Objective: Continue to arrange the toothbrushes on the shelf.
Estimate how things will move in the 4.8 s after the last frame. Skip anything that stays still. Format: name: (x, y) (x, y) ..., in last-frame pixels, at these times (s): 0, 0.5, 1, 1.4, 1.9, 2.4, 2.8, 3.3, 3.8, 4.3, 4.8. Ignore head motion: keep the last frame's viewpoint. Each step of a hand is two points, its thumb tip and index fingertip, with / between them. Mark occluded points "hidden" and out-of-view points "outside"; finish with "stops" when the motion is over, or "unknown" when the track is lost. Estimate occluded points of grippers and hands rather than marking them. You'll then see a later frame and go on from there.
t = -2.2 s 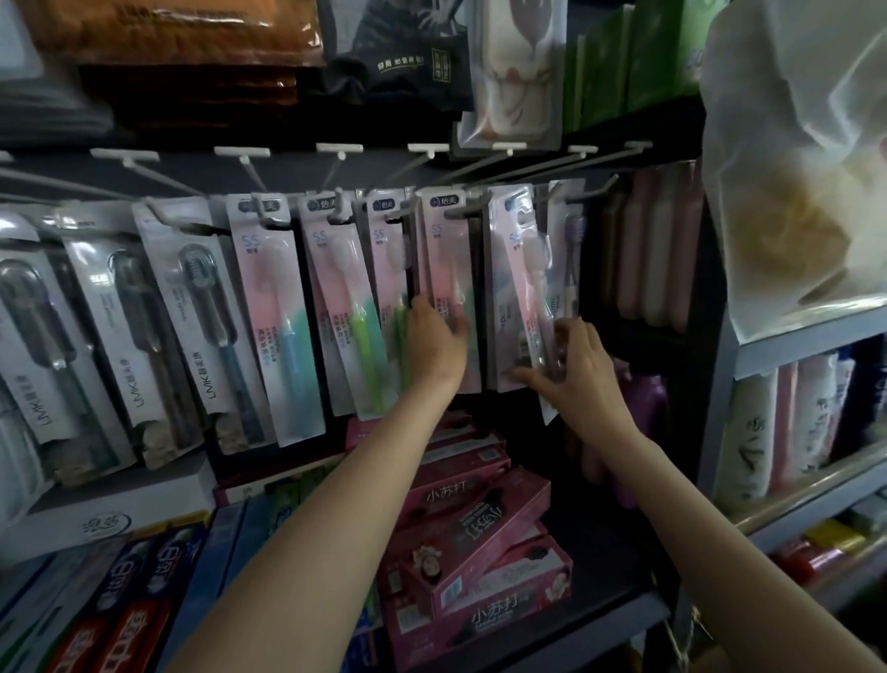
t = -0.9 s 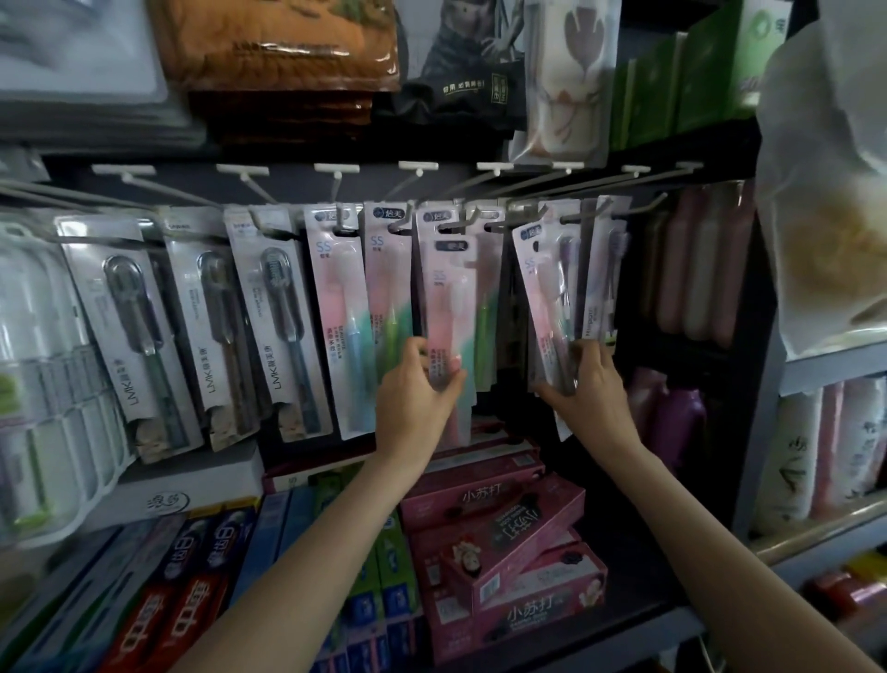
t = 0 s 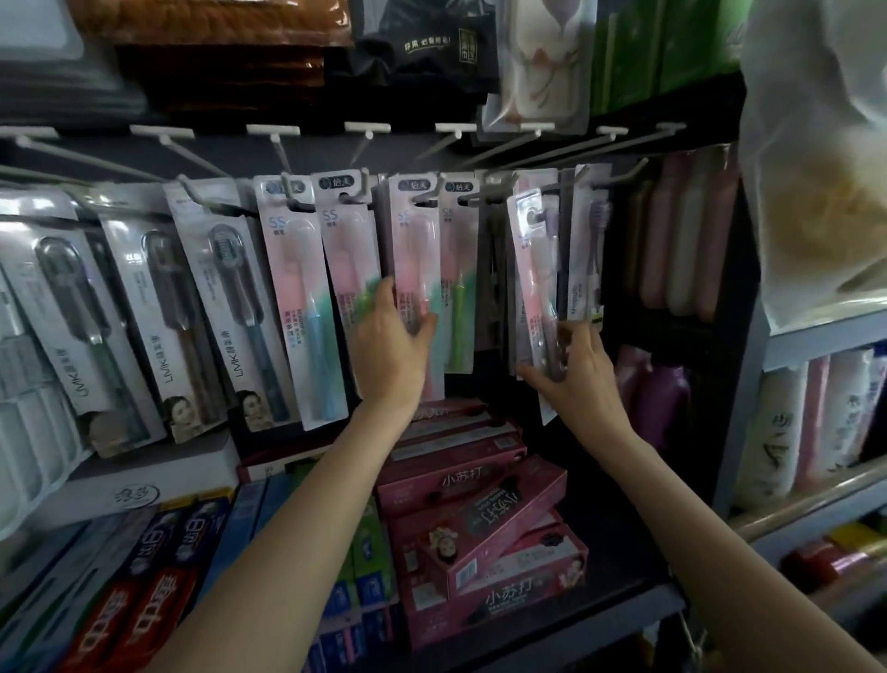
pink toothbrush pack: (536, 298) (543, 304) (548, 301) (504, 304) (525, 302) (534, 302) (538, 310) (544, 310) (538, 290) (530, 322) (480, 281)
green toothbrush pack: (460, 273) (466, 267) (487, 287) (404, 302) (426, 284) stops
green toothbrush pack: hidden hidden hidden hidden hidden (461, 256) (461, 255) (503, 280) (480, 282) (451, 317) (398, 305)
left hand: (433, 305)/(389, 275) (465, 313)/(442, 276) (486, 318)/(487, 325) (407, 337)/(402, 340) (428, 314)/(421, 306) (465, 321)/(469, 275) (458, 300)/(441, 276) (503, 303)/(499, 315) (469, 313)/(462, 313) (442, 346)/(435, 357) (395, 339)/(385, 349)
right hand: (518, 364)/(555, 325) (521, 366)/(559, 334) (526, 369)/(561, 334) (510, 369)/(547, 331) (519, 365)/(560, 330) (524, 368)/(565, 332) (526, 374)/(563, 337) (528, 371)/(567, 333) (517, 365)/(556, 324) (519, 381)/(558, 339) (459, 329)/(516, 292)

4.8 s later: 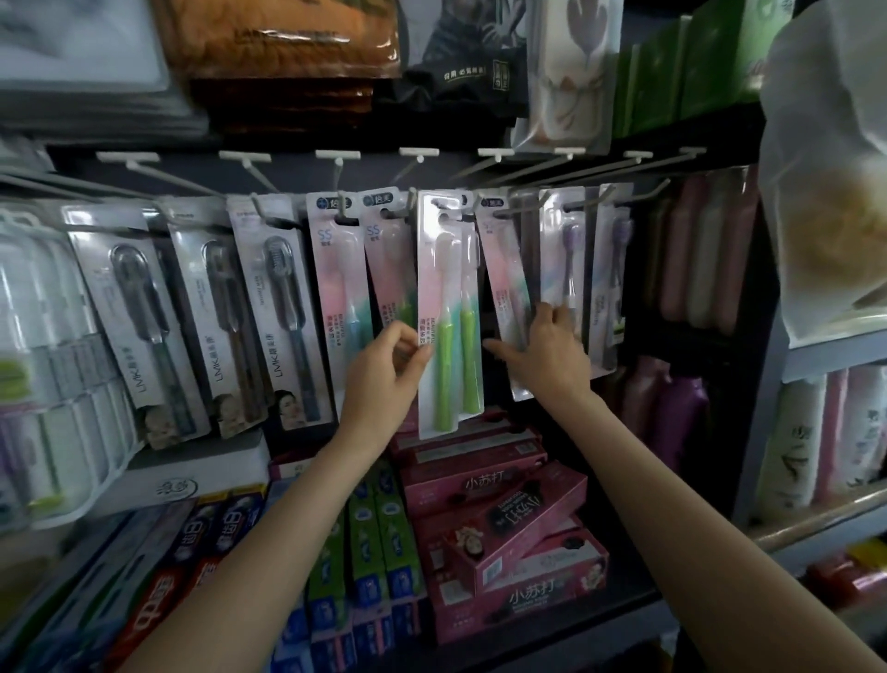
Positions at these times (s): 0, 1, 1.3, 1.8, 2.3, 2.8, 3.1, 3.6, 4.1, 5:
pink toothbrush pack: (509, 291) (499, 275) (499, 275) (499, 275) hidden hidden hidden hidden hidden hidden
green toothbrush pack: (441, 312) (461, 301) (477, 297) (444, 284) (444, 284) (444, 284) (444, 284) hidden hidden hidden
green toothbrush pack: (394, 282) (394, 282) (394, 282) (390, 291) (417, 312) (473, 310) (481, 315) (431, 295) stops
green toothbrush pack: hidden hidden hidden hidden (320, 326) (320, 326) (320, 326) (320, 326) (337, 290) (396, 359)
blue toothbrush pack: (344, 298) (344, 298) (344, 298) (347, 304) (334, 310) (335, 313) (336, 313) (320, 306) stops
left hand: (430, 345)/(421, 353) (457, 328)/(447, 336) (411, 329)/(415, 317) (359, 346)/(318, 302) (347, 352)/(298, 280) (348, 355)/(308, 282) (347, 355)/(308, 284) (317, 353)/(294, 291) (312, 355)/(295, 298) (320, 355)/(300, 294)
right hand: (487, 337)/(541, 303) (469, 354)/(473, 331) (491, 337)/(511, 308) (394, 334)/(423, 284) (435, 325)/(435, 264) (485, 319)/(508, 293) (500, 328)/(519, 295) (404, 357)/(405, 309) (395, 342)/(417, 302) (438, 346)/(437, 313)

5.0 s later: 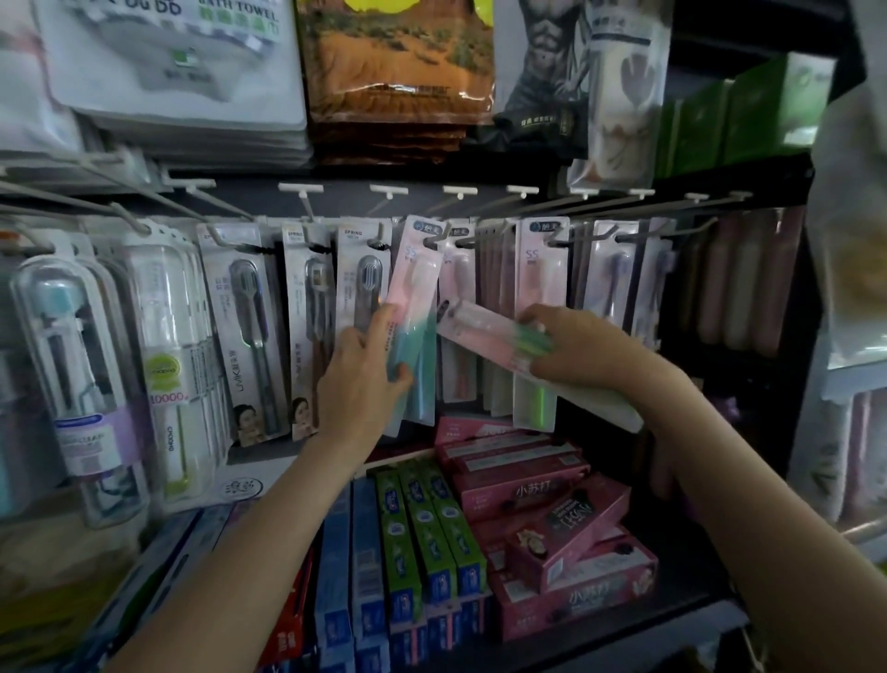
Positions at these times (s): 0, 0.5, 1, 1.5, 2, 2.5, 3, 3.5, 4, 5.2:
green toothbrush pack: (534, 361) (589, 323) (558, 325) stops
pink toothbrush pack: (459, 294) (459, 294) (459, 294) (459, 294) (458, 303) (468, 316) (486, 332) (475, 316) (481, 315) (465, 298)
left hand: (406, 363)/(392, 307) (411, 364)/(400, 311) (412, 365)/(401, 311) (412, 365)/(401, 313) (395, 371)/(385, 319) (386, 363)/(380, 308) (384, 358)/(380, 303) (388, 360)/(383, 307) (382, 362)/(373, 305) (376, 419)/(378, 374)
right hand: (522, 357)/(515, 328) (591, 337)/(603, 305) (555, 354)/(567, 297) (554, 363)/(576, 322) (456, 349)/(478, 313) (476, 359)/(486, 298) (506, 365)/(501, 298) (484, 346)/(490, 296) (486, 405)/(496, 338) (426, 414)/(446, 371)

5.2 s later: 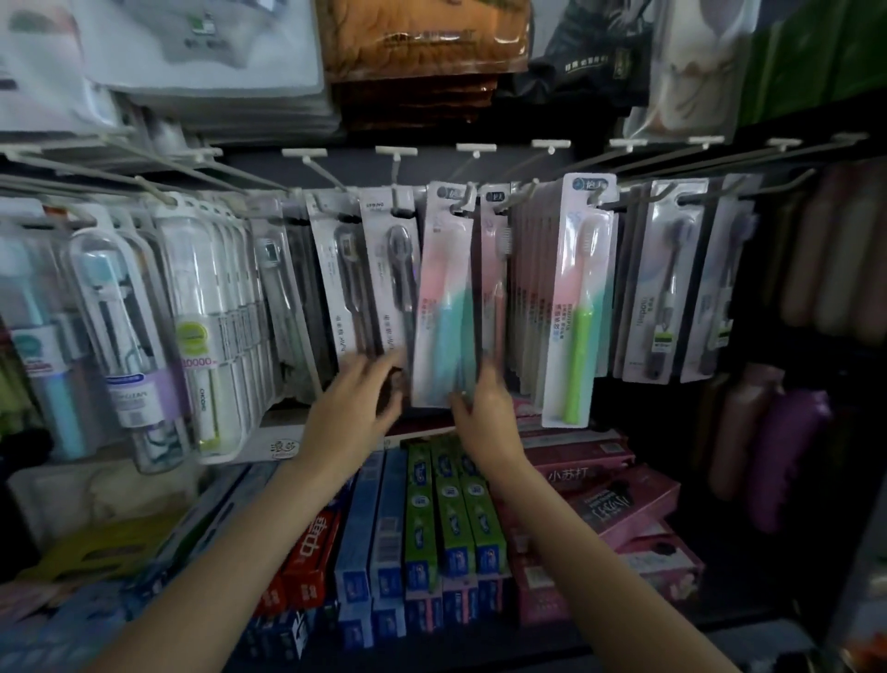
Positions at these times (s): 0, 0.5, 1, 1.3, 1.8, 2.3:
left hand: (398, 392)/(402, 348) (346, 399)/(333, 344) (322, 368)/(313, 308) (286, 317)/(298, 224) (306, 323)/(304, 240) (398, 371)/(431, 314)
right hand: (451, 390)/(475, 347) (437, 361)/(484, 306) (438, 341)/(480, 288) (378, 295)/(395, 217) (402, 300)/(408, 226) (553, 332)/(563, 261)

